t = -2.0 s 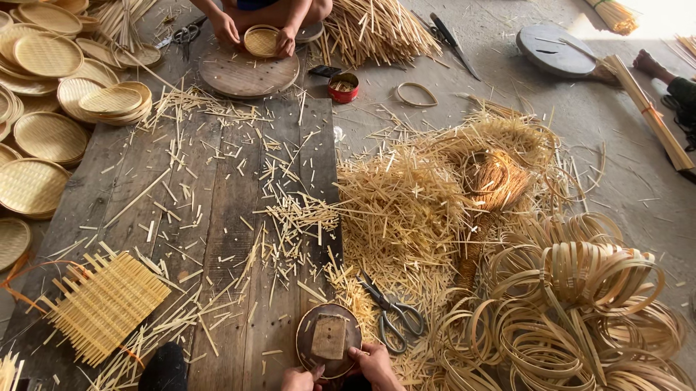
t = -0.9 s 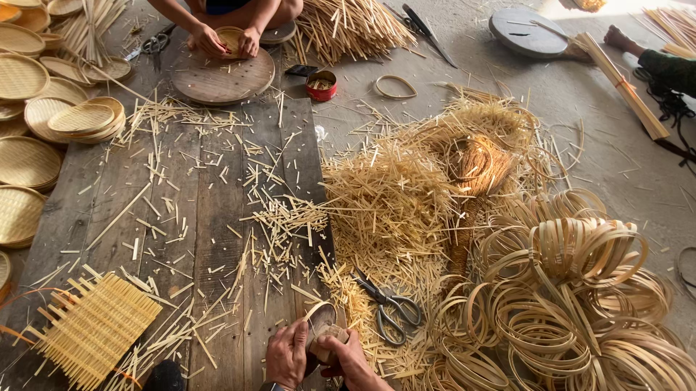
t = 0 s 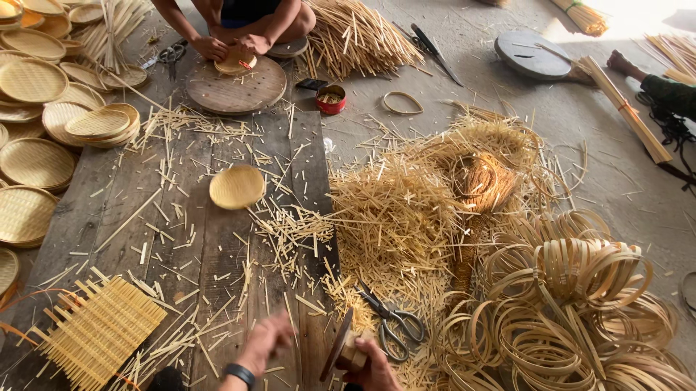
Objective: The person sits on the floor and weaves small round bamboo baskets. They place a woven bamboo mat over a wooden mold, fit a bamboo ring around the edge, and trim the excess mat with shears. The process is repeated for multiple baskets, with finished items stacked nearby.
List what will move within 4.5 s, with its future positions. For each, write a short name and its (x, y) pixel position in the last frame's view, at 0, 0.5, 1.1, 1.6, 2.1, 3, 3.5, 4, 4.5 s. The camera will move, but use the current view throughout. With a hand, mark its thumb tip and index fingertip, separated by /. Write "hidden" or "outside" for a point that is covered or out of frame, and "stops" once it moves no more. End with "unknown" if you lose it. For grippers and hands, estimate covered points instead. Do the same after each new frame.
small round bamboo basket: (237, 187) (221, 152) stops
round wooden mold with block handle: (343, 345) (297, 349) (299, 356) (299, 355) (300, 357) (300, 357) (303, 360) (293, 358) (293, 358)
woven bamboo mat: (101, 331) (101, 331) (101, 331) (107, 338) (107, 335) (130, 379) (99, 355) (77, 294) (191, 305)
stack of woven bamboo mats: (101, 333) (101, 333) (101, 333) (106, 340) (106, 338) (130, 381) (101, 370) stops
left hand: (286, 312)/(292, 328) (241, 336)/(228, 323) (148, 383)/(109, 370) (144, 384)/(118, 367) (135, 372)/(121, 366) outside (63, 377)/(70, 381) (40, 337)/(48, 344) (163, 316)/(166, 322)
right hand: (359, 340)/(348, 336) (327, 351)/(323, 354) (331, 362)/(330, 372) (336, 362)/(334, 369) (337, 365)/(334, 371) (340, 366)/(336, 370) (342, 368)/(337, 373) (351, 360)/(346, 366) (353, 346)/(349, 354)

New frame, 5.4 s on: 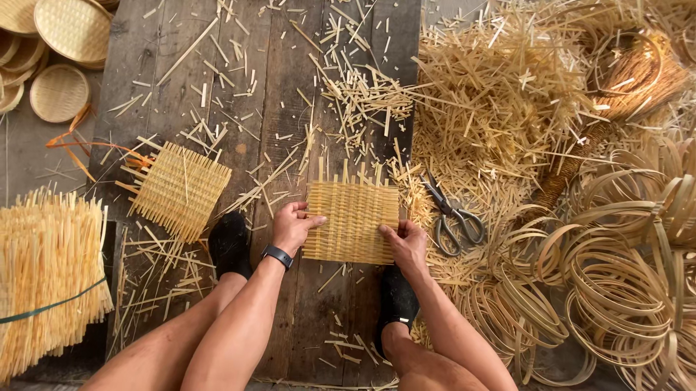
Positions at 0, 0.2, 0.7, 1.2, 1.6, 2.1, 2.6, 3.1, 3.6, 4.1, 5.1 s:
thin bamboo ring: hidden hidden hidden hidden hidden (573, 266) outside (480, 387) (429, 378) (373, 252) (376, 252)
left hand: (323, 219)/(305, 203) (326, 214)/(306, 200) (346, 249)/(345, 255) (345, 252)/(342, 254) (341, 254)/(337, 257) (381, 286)/(379, 286) (420, 276)/(417, 272) (446, 299)/(440, 289) (384, 244)/(400, 297) (308, 199)/(324, 221) (331, 209)/(329, 230)
right hand: (380, 227)/(388, 230) (382, 225)/(388, 227) (380, 224)/(386, 223) (380, 225)/(387, 224) (470, 229)/(480, 232) (582, 275)/(574, 273) outside (485, 299)/(484, 297) (402, 304)/(405, 307) (464, 226)/(436, 233) (437, 213)/(436, 243)

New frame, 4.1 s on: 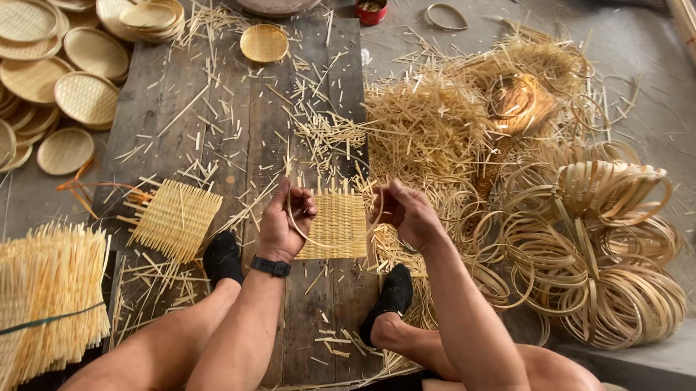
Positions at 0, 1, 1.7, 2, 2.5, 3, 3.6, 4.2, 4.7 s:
thin bamboo ring: (335, 212) (340, 222) (323, 210) (321, 211) (321, 213) (329, 223) (331, 232) (342, 226) (340, 225)
left hand: (281, 179)/(295, 194) (300, 196)/(301, 211) (294, 208)/(290, 210) (293, 212)/(289, 214) (295, 216)/(289, 214) (301, 226)/(294, 224) (303, 232)/(298, 231) (332, 196)/(334, 192) (332, 196)/(333, 191)
right hand: (395, 181)/(378, 192) (381, 185)/(384, 208) (352, 205)/(357, 201) (351, 209)/(353, 204) (350, 207)/(351, 205) (357, 217)/(361, 213) (360, 228)/(363, 227) (333, 250)/(334, 260) (338, 251)/(339, 261)

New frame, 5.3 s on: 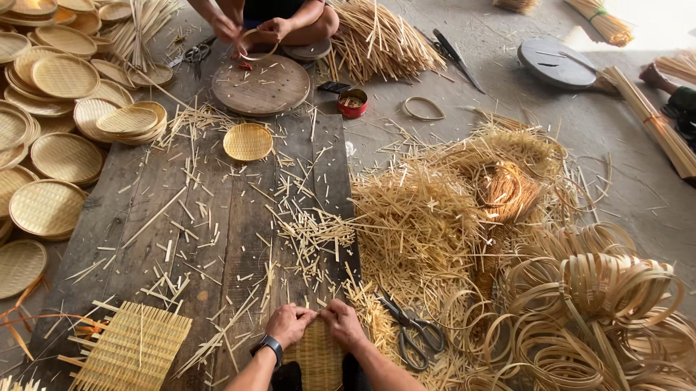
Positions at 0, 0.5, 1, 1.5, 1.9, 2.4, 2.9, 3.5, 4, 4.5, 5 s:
round wooden mold with block handle: hidden hidden hidden hidden (319, 341) (321, 385) (312, 373) (325, 358) (329, 353) stops
woven bamboo mat: (319, 348) (321, 364) (316, 368) (317, 368) (305, 351) (305, 374) (305, 374) (305, 374) (305, 329) (309, 321) (314, 324)
thin bamboo ring: (319, 348) (321, 362) (316, 369) (317, 370) (311, 354) (320, 368) (320, 368) (320, 368) (321, 359) (322, 353) (324, 359)
large metal shears: (409, 326) (409, 326) (409, 326) (409, 326) (409, 326) (409, 326) (409, 326) (409, 326) (391, 341) (398, 362) (376, 357)
left hand: (313, 316)/(311, 316) (297, 319)/(284, 307) (289, 346)/(282, 348) (289, 348)/(288, 353) (287, 358)/(285, 349) outside/(261, 388) (259, 381)/(258, 374) (291, 361)/(282, 349) (341, 376)/(318, 333) (341, 372)/(316, 329) (340, 376)/(322, 330)
right hand: (324, 309)/(328, 315) (300, 308)/(307, 307) (287, 331)/(304, 333) (308, 329)/(318, 317) (323, 378)/(324, 367) (375, 344)/(375, 325) outside/(303, 351) (320, 380)/(327, 337) (393, 372)/(409, 354) (396, 378)/(410, 379) (392, 365)/(398, 360)

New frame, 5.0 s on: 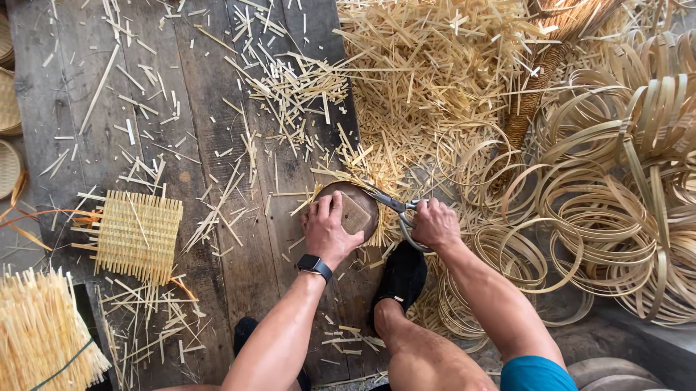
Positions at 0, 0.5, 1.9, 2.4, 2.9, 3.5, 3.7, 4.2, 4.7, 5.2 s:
round wooden mold with block handle: (347, 213) (348, 211) (341, 213) (342, 215) (346, 221) (341, 219) (341, 220) (340, 220) (331, 222) (344, 217)
woven bamboo mat: (333, 180) (335, 178) (331, 180) hidden hidden hidden hidden (307, 201) (304, 202) (316, 197)
thin bamboo ring: (346, 213) (346, 211) (340, 214) (341, 216) (344, 221) (340, 220) (340, 220) (339, 220) (331, 223) (344, 218)
large metal shears: (401, 209) (399, 207) (399, 210) (397, 207) (391, 206) (396, 208) (395, 206) (396, 207) (415, 211) (423, 226)
left hand: (359, 233)/(337, 192) (355, 233)/(339, 191) (360, 226)/(315, 197) (351, 232)/(329, 193) (345, 241)/(345, 198) (355, 240)/(322, 192) (356, 241)/(322, 192) (350, 250)/(331, 192) (380, 205)/(366, 165) (361, 124)/(333, 106)
right hand: (418, 216)/(425, 211) (404, 223)/(424, 206) (406, 216)/(422, 215) (407, 215)/(422, 210) (399, 219)/(419, 209) (412, 214)/(421, 208) (403, 215)/(420, 204) (404, 215)/(419, 214) (432, 233)/(399, 245) (423, 255)/(405, 257)

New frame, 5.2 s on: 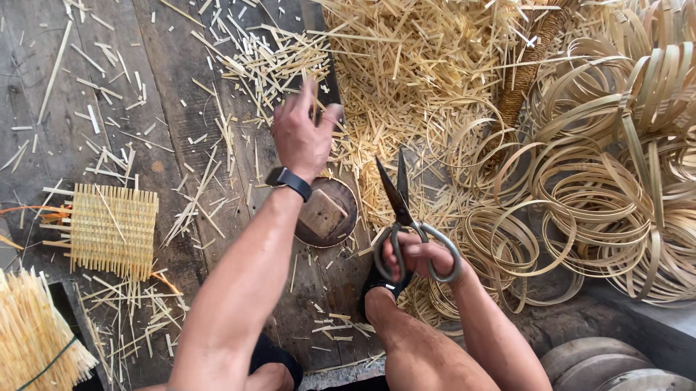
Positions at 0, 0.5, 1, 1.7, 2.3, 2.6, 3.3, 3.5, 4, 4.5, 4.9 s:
round wooden mold with block handle: (324, 212) (328, 212) (323, 209) (324, 215) (324, 216) (335, 217) (341, 219) (341, 226) (330, 217) (324, 215) (322, 238)
woven bamboo mat: (297, 187) (309, 181) (325, 175) hidden hidden hidden hidden hidden hidden hidden hidden
thin bamboo ring: (324, 213) (327, 212) (322, 209) (323, 215) (324, 216) (334, 216) (341, 218) (341, 225) (330, 217) (322, 215) (320, 223)
large metal shears: (406, 220) (376, 196) (375, 195) (402, 189) (412, 174) stops
left hand: (339, 110)/(308, 90) (341, 238)/(321, 188) (341, 226)/(305, 191) (331, 240)/(320, 194) (334, 227)/(313, 186) (323, 187)/(318, 185) (308, 214)/(304, 218) (314, 222)/(309, 220) (319, 240)/(324, 248) (308, 233)/(307, 239) (324, 209)/(318, 196)
right hand: (406, 251)/(389, 252) (382, 210)/(406, 194) (388, 205)/(405, 194) (404, 196)/(422, 193) (410, 192)/(432, 183) (373, 201)/(378, 188) (375, 215)/(374, 215) (375, 216)/(373, 218) (364, 229)/(364, 232) (358, 224)/(362, 217) (321, 269)/(336, 224)

